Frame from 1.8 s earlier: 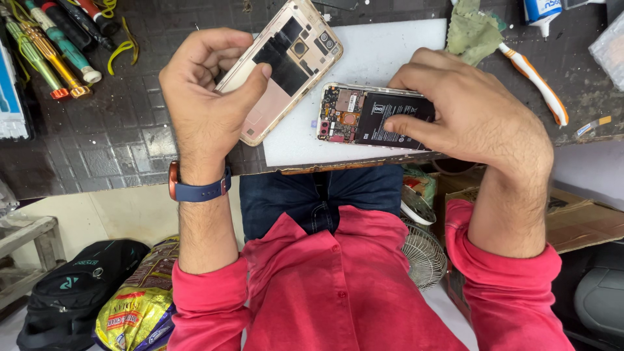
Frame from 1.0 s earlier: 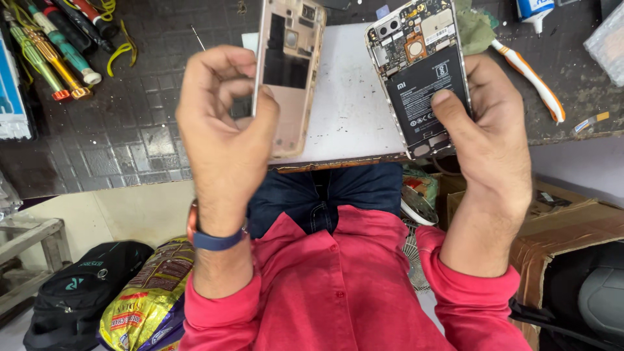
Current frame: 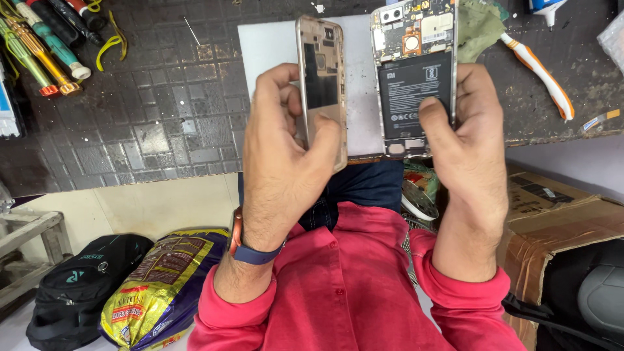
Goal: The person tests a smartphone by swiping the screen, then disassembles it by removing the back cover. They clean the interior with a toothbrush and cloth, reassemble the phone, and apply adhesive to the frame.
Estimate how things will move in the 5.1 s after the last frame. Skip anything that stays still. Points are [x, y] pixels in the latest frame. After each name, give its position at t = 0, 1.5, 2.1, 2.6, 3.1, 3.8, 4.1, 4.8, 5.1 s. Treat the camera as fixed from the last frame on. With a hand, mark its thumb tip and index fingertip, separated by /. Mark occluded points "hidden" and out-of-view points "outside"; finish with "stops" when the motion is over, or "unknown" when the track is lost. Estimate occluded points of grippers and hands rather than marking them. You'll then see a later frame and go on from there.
rose-gold phone back cover: [323, 92] [346, 95] [351, 96] [353, 80] [375, 80] [353, 140] [301, 137] [335, 183] [345, 230]
smartphone body with display: [415, 78] [373, 83] [372, 84] [359, 82] [395, 82] [359, 138] [327, 159] [341, 236] [345, 268]
left hand: [321, 118]/[295, 73] [368, 125]/[334, 78] [373, 123]/[339, 77] [353, 109]/[342, 79] [370, 118]/[344, 75] [317, 102]/[342, 89] [310, 146]/[328, 90] [312, 188]/[366, 163] [329, 241]/[376, 211]
right hand: [426, 97]/[431, 86] [385, 106]/[400, 101] [383, 103]/[394, 96] [367, 122]/[381, 101] [390, 120]/[405, 111] [358, 176]/[380, 159] [328, 213]/[343, 186] [370, 212]/[376, 184] [369, 226]/[365, 213]

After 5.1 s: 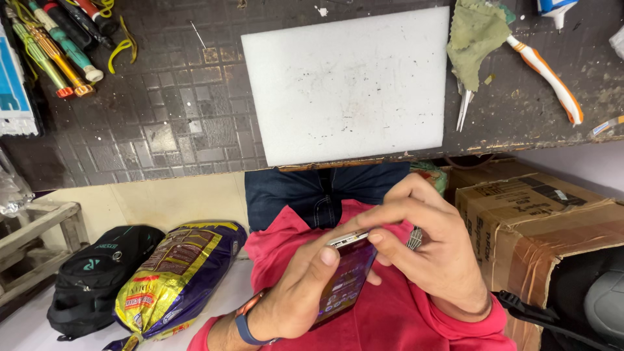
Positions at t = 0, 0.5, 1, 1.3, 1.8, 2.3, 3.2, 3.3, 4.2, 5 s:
rose-gold phone back cover: [346, 237] [344, 244] [357, 149] hidden hidden hidden hidden hidden hidden hidden
smartphone body with display: [345, 276] [345, 280] [348, 203] [350, 98] [353, 86] [354, 86] [358, 88] [358, 90] [352, 78] [358, 74]
left hand: [328, 251]/[379, 217] [329, 250]/[370, 215] [325, 144]/[390, 155] outside/[402, 42] outside/[369, 31] [343, 3]/outside [352, 20]/[355, 19] [352, 19]/[356, 17] [325, 6]/[329, 9] [337, 6]/[331, 9]
right hand: [371, 233]/[367, 219] [371, 245]/[370, 231] [399, 155]/[405, 149] [404, 25]/[414, 23] [386, 14]/[399, 5] [382, 16]/[391, 5] [401, 24]/[391, 17] [398, 27]/[391, 21] [383, 86]/[373, 79] [336, 107]/[397, 37]

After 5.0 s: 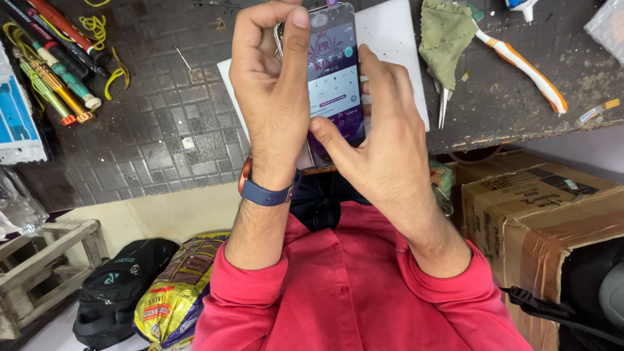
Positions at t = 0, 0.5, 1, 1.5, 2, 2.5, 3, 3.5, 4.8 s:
rose-gold phone back cover: hidden hidden hidden [303, 102] [297, 104] [291, 56] [294, 53] [293, 65] [338, 121]
smartphone body with display: [331, 86] [331, 86] [332, 88] [335, 92] [338, 97] [342, 95] [337, 96] [338, 95] [304, 97]
left hand: [303, 23]/[299, 26] [308, 25]/[302, 35] [290, 45]/[308, 14] [294, 68]/[309, 27] [303, 68]/[317, 53] [306, 65]/[308, 38] [297, 59]/[300, 52] [300, 55]/[285, 40] [256, 42]/[289, 57]
right hand: [314, 119]/[366, 47] [310, 134]/[367, 48] [317, 136]/[370, 59] [316, 136]/[372, 62] [317, 135]/[371, 60] [310, 133]/[375, 60] [303, 139]/[368, 63] [299, 137]/[362, 59] [364, 114]/[369, 94]

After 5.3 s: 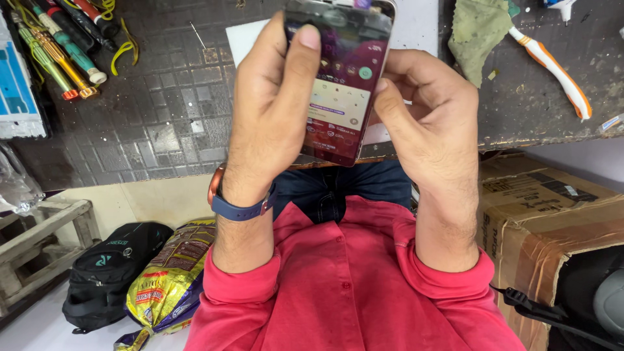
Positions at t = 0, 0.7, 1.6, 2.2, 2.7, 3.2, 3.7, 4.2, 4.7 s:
rose-gold phone back cover: [362, 75] [368, 19] [370, 52] [369, 72] [361, 35] [349, 15] hidden hidden hidden
smartphone body with display: [336, 84] [356, 91] [374, 109] [391, 126] [352, 102] [345, 91] [307, 75] [306, 75] [319, 80]
left hand: [310, 33]/[333, 42] [341, 56]/[344, 54] [360, 100]/[356, 84] [381, 129]/[373, 104] [327, 79]/[337, 64] [319, 62]/[327, 49] [261, 41]/[282, 23] [259, 40]/[279, 16] [271, 43]/[297, 31]
right hand: [376, 83]/[371, 66] [397, 66]/[397, 55] [387, 68]/[399, 25] [385, 78]/[387, 57] [404, 67]/[406, 15] [375, 86]/[387, 96] [360, 134]/[360, 123] [361, 135]/[364, 128] [368, 131]/[383, 90]

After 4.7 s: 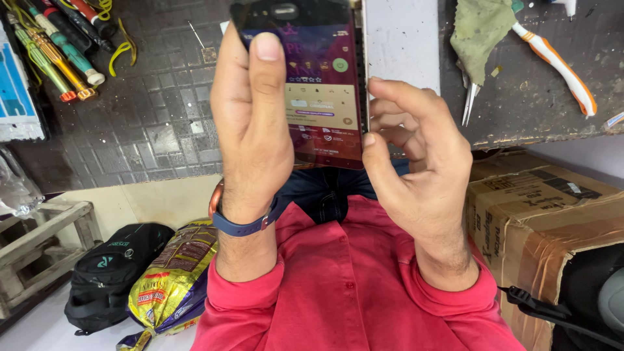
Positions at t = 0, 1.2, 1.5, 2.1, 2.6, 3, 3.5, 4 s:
rose-gold phone back cover: hidden hidden hidden [344, 31] [328, 25] [340, 22] [350, 41] [340, 51]
smartphone body with display: [314, 83] [321, 89] [355, 83] [383, 53] [383, 55] [391, 54] [394, 47] [392, 54]
left hand: [263, 46]/[291, 33] [269, 48]/[299, 39] [312, 59]/[325, 48] [335, 69]/[317, 26] [319, 55]/[313, 35] [344, 45]/[326, 7] [338, 83]/[320, 31] [317, 100]/[320, 79]
right hand: [366, 133]/[380, 92] [377, 129]/[388, 90] [355, 114]/[358, 80] [398, 79]/[397, 38] [377, 83]/[382, 50] [388, 85]/[389, 47] [404, 79]/[409, 34] [397, 86]/[406, 45]

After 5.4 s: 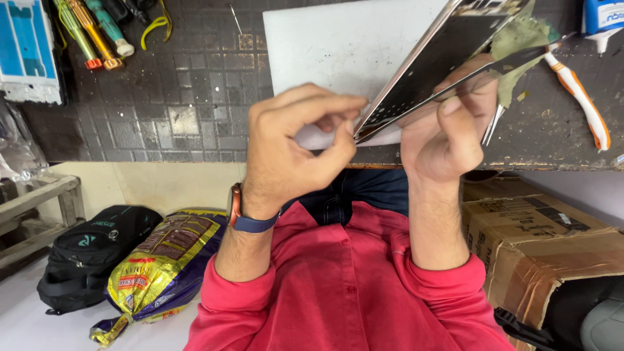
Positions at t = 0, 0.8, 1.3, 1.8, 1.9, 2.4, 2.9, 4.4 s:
rose-gold phone back cover: [405, 66] [412, 9] [401, 9] hidden hidden hidden hidden hidden
smartphone body with display: [434, 68] [429, 65] [429, 63] [409, 61] [400, 61] [376, 64] [369, 58] [370, 70]
left hand: [348, 122]/[361, 97] [427, 18]/outside [397, 60]/[397, 42] [415, 63]/[403, 46] [407, 53]/[401, 42] [359, 8]/[381, 20] outside [345, 22]/[379, 29]
right hand: [448, 105]/[448, 87] [421, 104]/[422, 77] [419, 98]/[427, 58] [418, 103]/[414, 49] [434, 99]/[413, 49] [487, 93]/[420, 55] [410, 126]/[435, 111] [367, 145]/[390, 147]

